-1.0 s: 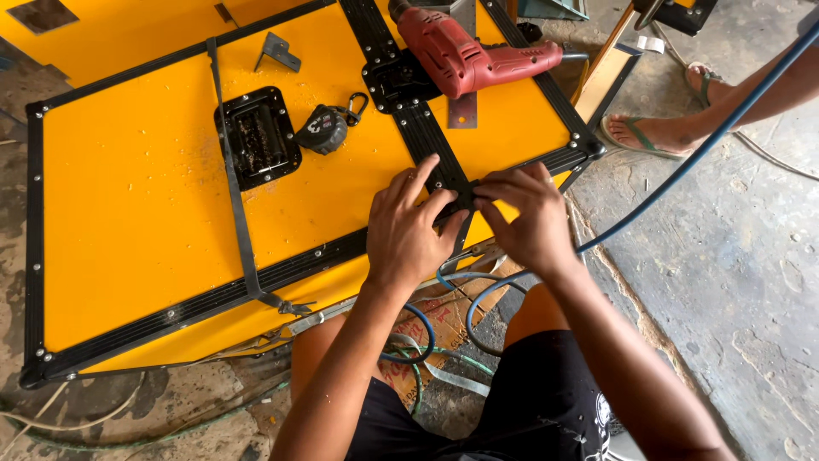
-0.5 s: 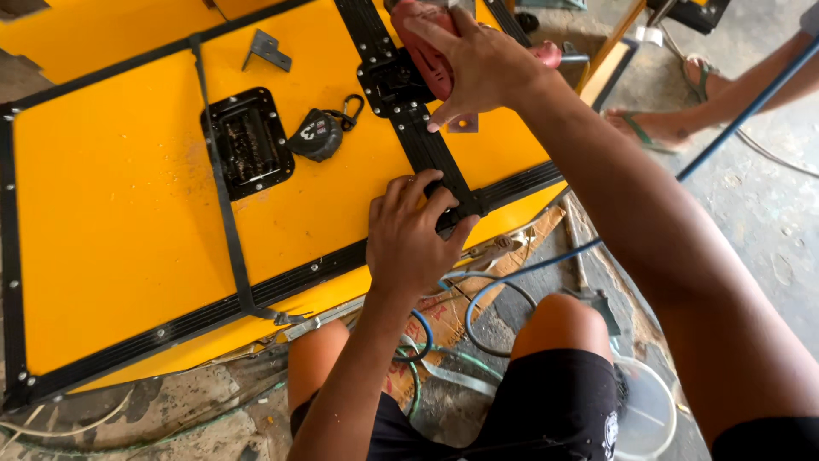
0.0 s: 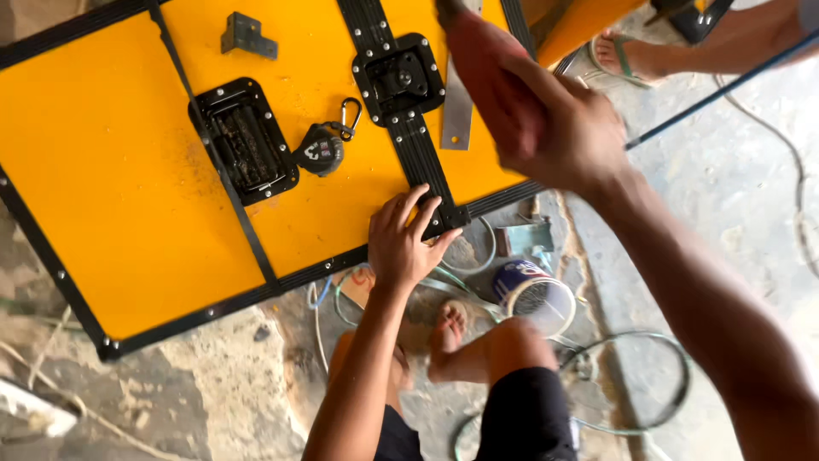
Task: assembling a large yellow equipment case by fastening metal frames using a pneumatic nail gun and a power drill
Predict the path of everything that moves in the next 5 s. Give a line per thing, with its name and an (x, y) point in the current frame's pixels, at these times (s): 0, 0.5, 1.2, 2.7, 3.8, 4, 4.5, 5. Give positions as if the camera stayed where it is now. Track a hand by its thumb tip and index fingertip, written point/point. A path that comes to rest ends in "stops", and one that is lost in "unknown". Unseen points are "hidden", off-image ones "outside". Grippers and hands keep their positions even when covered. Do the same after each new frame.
red power drill: (496, 85) (533, 235) (481, 219) (481, 214) (490, 234) (485, 229) (476, 235) (463, 234)
right hand: (513, 150)/(508, 62) (542, 285)/(537, 207) (503, 266)/(490, 190) (499, 262)/(487, 188) (512, 282)/(500, 200) (504, 278)/(490, 201) (480, 287)/(484, 209) (459, 291)/(467, 212)

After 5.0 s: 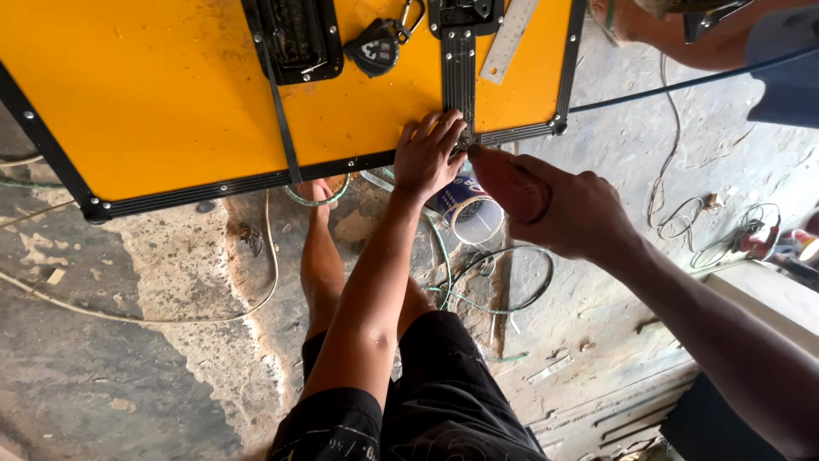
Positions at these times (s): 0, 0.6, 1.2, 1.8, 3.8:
red power drill: (511, 183) (534, 184) (545, 181) (531, 179) (466, 224)
right hand: (501, 227)/(510, 162) (534, 226)/(537, 167) (550, 218)/(548, 165) (531, 214)/(535, 158) (454, 252)/(482, 221)

